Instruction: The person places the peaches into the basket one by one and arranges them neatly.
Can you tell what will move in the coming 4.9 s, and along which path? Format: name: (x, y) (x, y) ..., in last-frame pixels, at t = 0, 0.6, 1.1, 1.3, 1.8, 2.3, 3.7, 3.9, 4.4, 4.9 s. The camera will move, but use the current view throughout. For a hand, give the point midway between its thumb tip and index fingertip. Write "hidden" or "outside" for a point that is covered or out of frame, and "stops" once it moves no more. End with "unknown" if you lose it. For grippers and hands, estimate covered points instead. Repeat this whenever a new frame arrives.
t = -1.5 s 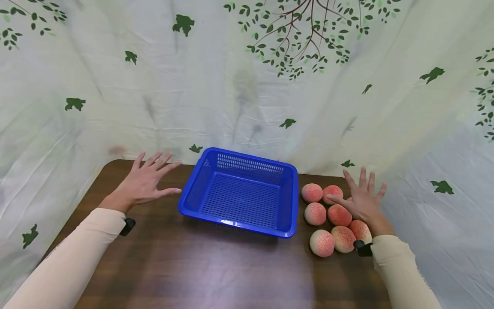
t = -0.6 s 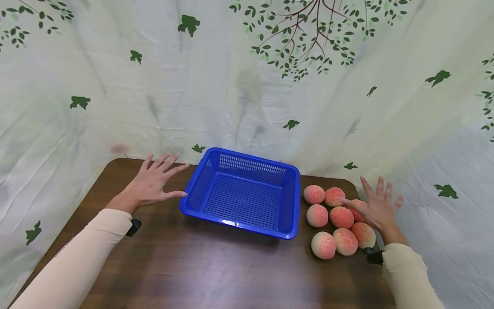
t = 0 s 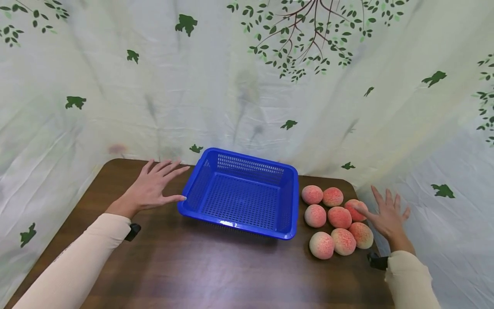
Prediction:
pink and cream peach: (360, 235) (360, 235) (360, 235) (360, 235) (360, 235) (361, 235) (367, 222) (358, 214) (331, 197) (302, 179)
left hand: (180, 183) (191, 198) (199, 213) (201, 216) (200, 218) stops
right hand: (357, 195) (366, 211) (364, 223) (362, 226) (358, 229) (358, 229) (364, 216) (353, 209) (326, 192) (297, 174)

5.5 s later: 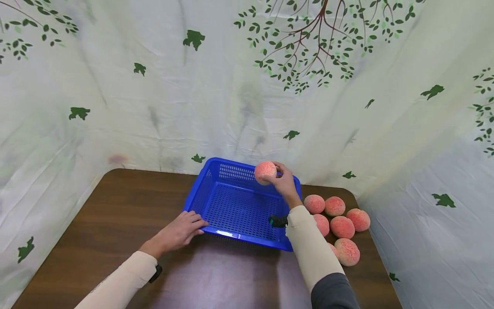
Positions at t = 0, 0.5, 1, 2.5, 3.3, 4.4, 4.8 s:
pink and cream peach: (266, 173) (238, 178) (224, 185) stops
right hand: (259, 169) (232, 175) (218, 182) (252, 178) (305, 198) (343, 235) (342, 241)

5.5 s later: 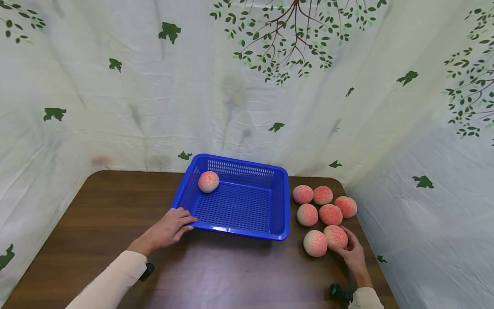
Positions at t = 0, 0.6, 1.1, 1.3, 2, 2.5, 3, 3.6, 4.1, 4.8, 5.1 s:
pink and cream peach: (335, 238) (337, 238) (342, 234) (341, 231) (327, 208) (301, 192) (278, 181) (255, 177) (238, 183) (228, 185) (227, 184)
right hand: (329, 233) (331, 233) (337, 229) (337, 227) (321, 202) (295, 188) (272, 177) (249, 175) (233, 180) (221, 183) (220, 182)

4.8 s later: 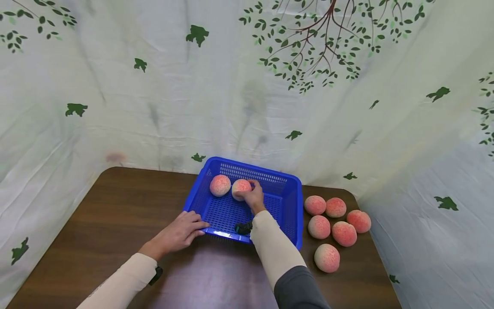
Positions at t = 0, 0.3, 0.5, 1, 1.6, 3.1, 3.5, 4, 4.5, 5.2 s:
right hand: (234, 187) (233, 186) (233, 185) (233, 184) (244, 178) (305, 207) (320, 226) (323, 242) (320, 249) (320, 247)

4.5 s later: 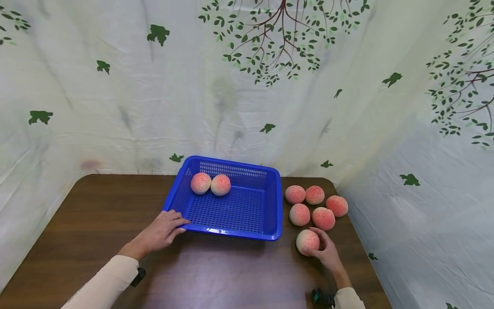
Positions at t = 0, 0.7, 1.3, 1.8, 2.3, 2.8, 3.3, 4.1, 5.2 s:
pink and cream peach: (308, 242) (308, 240) (303, 225) (291, 206) (275, 192) (256, 180) (245, 181) (239, 189) (239, 188)
right hand: (300, 237) (300, 235) (298, 220) (286, 200) (269, 187) (250, 177) (238, 179) (233, 187) (242, 181)

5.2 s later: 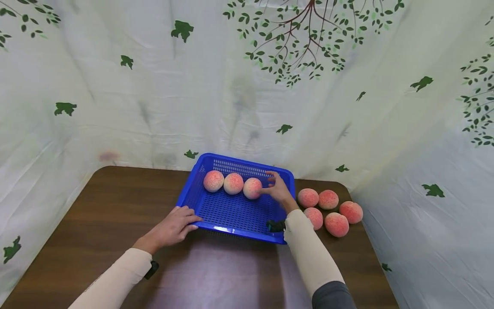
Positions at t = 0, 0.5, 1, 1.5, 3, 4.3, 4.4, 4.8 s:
reddish pink peach: (337, 225) (337, 225) (337, 225) (337, 225) (337, 225) (339, 224) (340, 223) (343, 218)
right hand: (255, 181) (266, 182) (284, 186) (305, 193) (332, 216) (332, 219) (334, 219) (337, 211)

